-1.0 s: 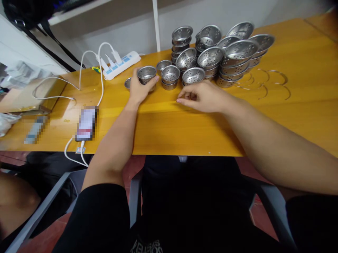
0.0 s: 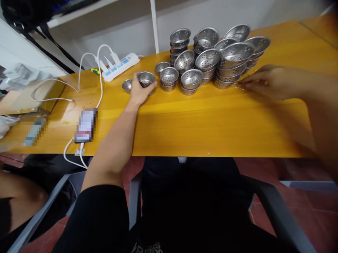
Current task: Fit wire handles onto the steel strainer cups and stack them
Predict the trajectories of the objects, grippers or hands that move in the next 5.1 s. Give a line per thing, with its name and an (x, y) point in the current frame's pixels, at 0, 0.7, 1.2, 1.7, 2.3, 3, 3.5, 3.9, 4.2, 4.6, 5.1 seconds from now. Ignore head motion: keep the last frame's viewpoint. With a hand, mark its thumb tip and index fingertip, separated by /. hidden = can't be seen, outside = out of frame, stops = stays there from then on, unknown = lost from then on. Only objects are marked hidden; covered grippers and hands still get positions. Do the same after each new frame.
perforated steel strainer cup: (146, 79) (144, 77) (142, 74) (161, 77) (165, 80) (171, 83) (171, 83) (166, 83) (169, 85) stops
curved wire handle: hidden hidden hidden (246, 37) (179, 78) (179, 78) (179, 78) (172, 82) (170, 88) stops
left hand: (157, 84)/(143, 75) (155, 80)/(141, 70) (155, 75)/(144, 68) (175, 87)/(159, 67) (177, 89)/(164, 69) (180, 100)/(171, 69) (179, 100)/(172, 68) (171, 97)/(169, 72) (174, 99)/(173, 73) (176, 98)/(174, 74) (177, 97)/(174, 75)

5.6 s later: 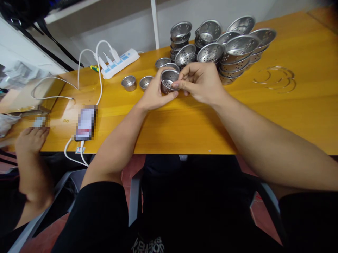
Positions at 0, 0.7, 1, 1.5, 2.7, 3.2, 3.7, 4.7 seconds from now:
perforated steel strainer cup: (170, 80) (166, 77) (165, 76) (149, 64) (171, 84) (164, 87) (166, 89) (171, 88)
perforated steel strainer cup: (163, 62) (163, 62) (163, 62) (163, 62) (163, 62) (163, 62) (163, 62) (142, 70)
left hand: (175, 95)/(174, 71) (173, 90)/(167, 63) (171, 90)/(164, 62) (160, 73)/(143, 54) (174, 95)/(169, 78) (151, 78)/(152, 74) (148, 80)/(153, 67) (153, 72)/(140, 78)
right hand: (167, 90)/(178, 84) (168, 88)/(175, 78) (172, 88)/(173, 82) (177, 80)/(171, 62) (173, 101)/(168, 99) (169, 101)/(164, 96) (169, 100)/(165, 97) (173, 95)/(172, 97)

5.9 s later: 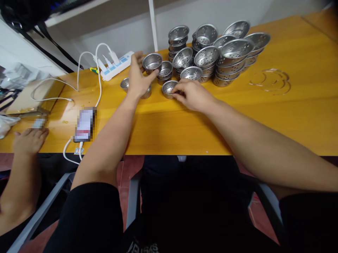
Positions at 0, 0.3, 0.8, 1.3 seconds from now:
perforated steel strainer cup: (170, 89) (170, 89) (169, 83) (169, 80)
perforated steel strainer cup: (152, 63) (163, 64) stops
left hand: (160, 72)/(145, 55) (165, 73)/(158, 57) (154, 84)/(143, 67) (149, 97)/(142, 76)
right hand: (173, 96)/(171, 97) (174, 96)/(171, 96) (167, 98)/(164, 90) (167, 100)/(161, 87)

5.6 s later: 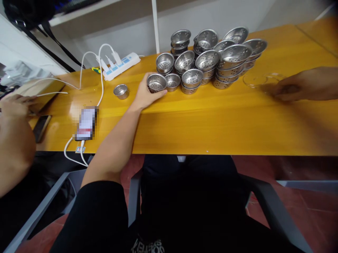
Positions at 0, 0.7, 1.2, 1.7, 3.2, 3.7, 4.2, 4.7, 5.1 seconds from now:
perforated steel strainer cup: (156, 83) (158, 82) (165, 85) (172, 88) (171, 90) (169, 88) (169, 88) (167, 86) (165, 84)
curved wire handle: hidden hidden (179, 76) (176, 84) (172, 87) (169, 91) (169, 91) (168, 89) hidden
left hand: (168, 94)/(158, 78) (169, 92)/(158, 76) (175, 99)/(165, 76) (180, 106)/(173, 80) (179, 103)/(175, 85) (177, 104)/(173, 82) (177, 102)/(173, 80) (176, 101)/(169, 78) (171, 97)/(165, 75)

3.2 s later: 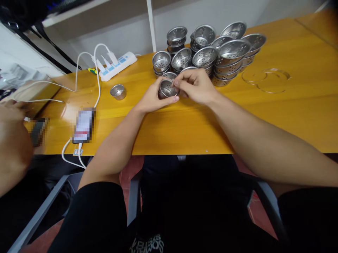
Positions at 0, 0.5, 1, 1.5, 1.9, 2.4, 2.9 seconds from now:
perforated steel strainer cup: (168, 89) (166, 87) (166, 87) (164, 85) (162, 83) (158, 76) (167, 81)
left hand: (177, 102)/(172, 84) (175, 104)/(170, 81) (175, 102)/(170, 79) (174, 100)/(166, 77) (168, 96)/(162, 74) (163, 86)/(154, 69) (169, 89)/(162, 74)
right hand: (168, 84)/(173, 87) (171, 96)/(174, 92) (169, 95)/(171, 90) (168, 97)/(166, 91) (169, 99)/(164, 80) (167, 103)/(163, 86) (167, 102)/(165, 96)

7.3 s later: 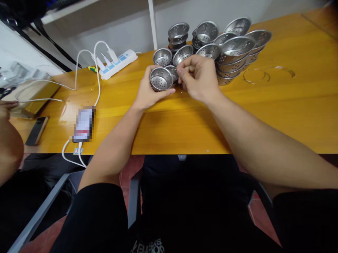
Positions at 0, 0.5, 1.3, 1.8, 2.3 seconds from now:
perforated steel strainer cup: (161, 79) (165, 79) (171, 84) (163, 82) (166, 81)
curved wire handle: (180, 76) (183, 82) (175, 79) (169, 81) (167, 84)
left hand: (172, 96)/(161, 68) (170, 93)/(163, 66) (179, 105)/(172, 75) (170, 93)/(170, 76) (175, 95)/(171, 73)
right hand: (171, 68)/(178, 71) (173, 67)/(179, 73) (167, 75)/(176, 79) (169, 87)/(172, 82) (164, 89)/(175, 81)

